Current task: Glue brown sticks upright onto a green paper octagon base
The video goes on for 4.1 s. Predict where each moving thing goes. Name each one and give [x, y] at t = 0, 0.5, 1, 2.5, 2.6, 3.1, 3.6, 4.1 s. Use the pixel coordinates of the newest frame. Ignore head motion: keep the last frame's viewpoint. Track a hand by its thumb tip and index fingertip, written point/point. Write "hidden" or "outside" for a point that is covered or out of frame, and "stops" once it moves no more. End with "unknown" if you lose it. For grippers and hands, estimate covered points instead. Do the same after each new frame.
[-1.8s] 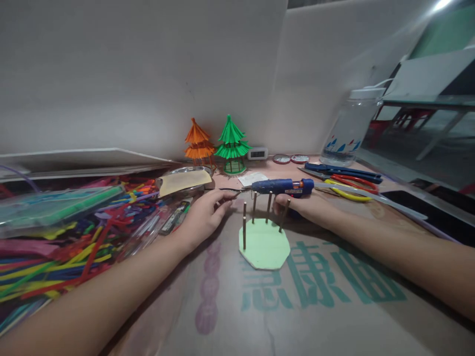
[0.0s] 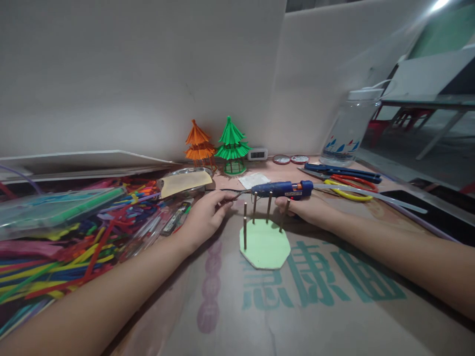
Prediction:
blue hot glue gun: [286, 189] [286, 191] [296, 166] [274, 166] stops
green paper octagon base: [265, 244] [265, 244] [265, 244] [265, 244] [265, 244] [265, 244] [267, 255] [267, 253]
brown stick: [239, 194] [238, 194] [233, 190] [253, 214] [257, 218] [298, 230] [290, 247] [287, 245]
left hand: [231, 203]/[236, 200] [231, 203]/[235, 199] [231, 200]/[233, 198] [265, 215]/[250, 240] [272, 221]/[254, 247] [240, 257]/[250, 196] [256, 273]/[260, 228] [258, 276]/[263, 219]
right hand: [271, 201]/[288, 211] [270, 202]/[284, 210] [280, 172]/[277, 180] [267, 281]/[240, 268] [268, 293]/[245, 271] [304, 212]/[299, 231] [293, 246]/[288, 252] [283, 240]/[284, 246]

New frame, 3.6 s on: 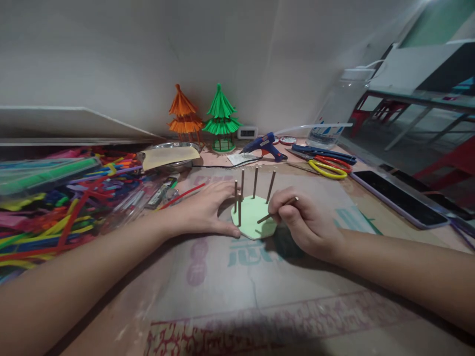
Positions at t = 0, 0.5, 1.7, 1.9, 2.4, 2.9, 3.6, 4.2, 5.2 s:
brown stick: [275, 212] [271, 210] [263, 215] [263, 214] [263, 215] [261, 216] [260, 217] [259, 218] [256, 204]
left hand: [241, 238]/[247, 201] [243, 240]/[251, 192] [243, 233]/[252, 186] [243, 233]/[253, 185] [243, 233]/[253, 187] [244, 233]/[253, 187] [243, 234]/[255, 188] [243, 233]/[253, 189] [244, 234]/[253, 194]
right hand: [277, 209]/[272, 216] [269, 205]/[268, 212] [254, 212]/[261, 219] [254, 213]/[260, 221] [254, 214]/[260, 222] [252, 214]/[260, 222] [250, 217]/[259, 224] [249, 218]/[259, 224] [268, 218]/[255, 201]

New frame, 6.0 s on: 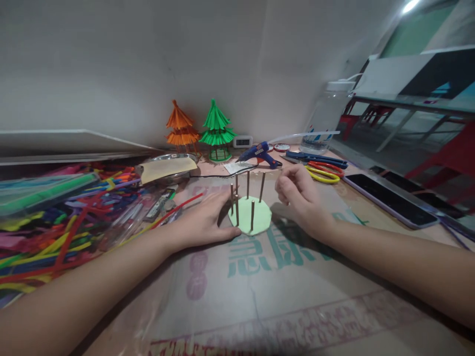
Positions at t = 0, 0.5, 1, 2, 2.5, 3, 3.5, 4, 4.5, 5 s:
green paper octagon base: [250, 216] [247, 209] [242, 207] [248, 205] [244, 198] [246, 206] [250, 213] [262, 226] [265, 231] [265, 231]
brown stick: [252, 216] [252, 216] [258, 204] [265, 200] [290, 208] stops
brown stick: hidden hidden hidden [297, 172] [297, 172] [297, 172] [291, 170] [288, 172] [263, 167] [235, 182]
left hand: [241, 230]/[243, 201] [241, 225]/[239, 187] [242, 228]/[232, 196] [234, 218]/[234, 182] [218, 201]/[223, 177] [225, 204]/[227, 177] [216, 209]/[230, 181] [227, 218]/[241, 189] [226, 194]/[228, 181] [223, 189]/[228, 185]
right hand: [281, 177]/[282, 181] [265, 182]/[269, 189] [258, 185]/[261, 193] [262, 179]/[262, 183] [266, 178]/[266, 185] [267, 186]/[269, 184] [297, 168]/[296, 169] [301, 175]/[301, 180] [273, 166]/[268, 169] [244, 184]/[244, 182]

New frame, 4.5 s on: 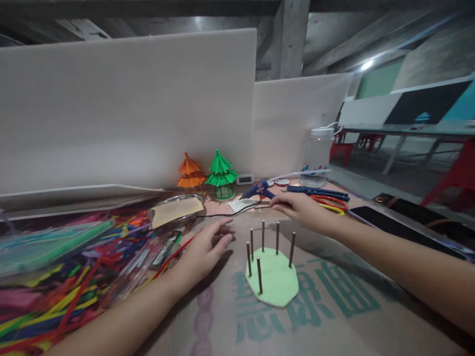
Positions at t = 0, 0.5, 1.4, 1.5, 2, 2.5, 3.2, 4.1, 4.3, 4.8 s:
brown stick: [263, 206] [238, 223] [241, 220] [240, 219] [242, 225] [244, 225] [247, 227] [219, 217] stops
left hand: [230, 236]/[232, 221] [227, 230]/[232, 226] [230, 233]/[230, 235] [229, 231]/[229, 234] [231, 235]/[233, 239] [227, 235]/[229, 249] [237, 246]/[235, 257] [227, 229]/[223, 228] [226, 230]/[223, 229] [226, 229]/[226, 231]
right hand: [273, 204]/[269, 206] [246, 225]/[247, 222] [249, 215]/[246, 210] [249, 212]/[244, 208] [247, 217]/[245, 217] [251, 209]/[250, 209] [251, 210]/[248, 213] [280, 199]/[281, 194] [269, 200]/[267, 190] [262, 201]/[261, 197]

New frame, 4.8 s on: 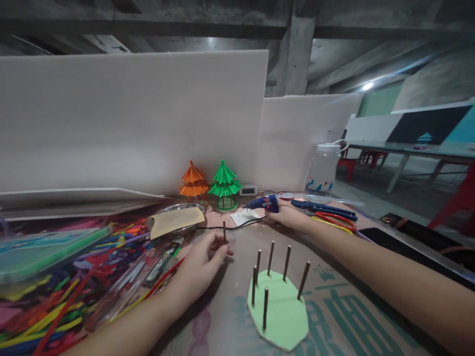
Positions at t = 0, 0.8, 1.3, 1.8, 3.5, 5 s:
blue hot glue gun: [266, 204] [281, 222] [279, 229] [278, 229] hidden [281, 230]
right hand: [266, 215]/[265, 211] [272, 225]/[269, 237] [270, 234]/[270, 248] [269, 235]/[281, 250] unknown

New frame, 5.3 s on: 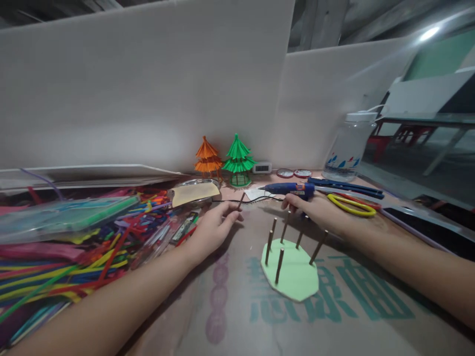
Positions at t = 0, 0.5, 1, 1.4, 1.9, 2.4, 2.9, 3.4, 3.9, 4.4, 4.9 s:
blue hot glue gun: [292, 190] [274, 178] stops
green paper octagon base: [289, 269] [289, 269] [289, 269] [289, 269] [289, 269] [289, 269] [289, 269] [293, 272] [283, 260] [277, 256] [277, 255]
brown stick: [241, 202] [241, 201] [241, 202] [235, 189] [257, 196] [284, 212] [332, 248] [314, 266] [309, 269] [297, 264] [298, 266]
left hand: [238, 212]/[241, 213] [239, 212]/[240, 213] [239, 212]/[240, 215] [236, 199]/[236, 206] [272, 220]/[258, 236] [270, 223]/[266, 233] [243, 252]/[262, 234] [266, 261]/[270, 251] [264, 257]/[264, 257] [261, 256]/[259, 255] [262, 258]/[260, 254]
right hand: [283, 195]/[286, 208] [268, 187]/[273, 187] [274, 189]/[279, 188] [298, 185]/[300, 182] [288, 267]/[248, 246] [295, 281]/[268, 262] [340, 236]/[341, 243] [311, 247]/[316, 256] [305, 257]/[312, 263] [298, 251]/[301, 254] [301, 254]/[303, 256]

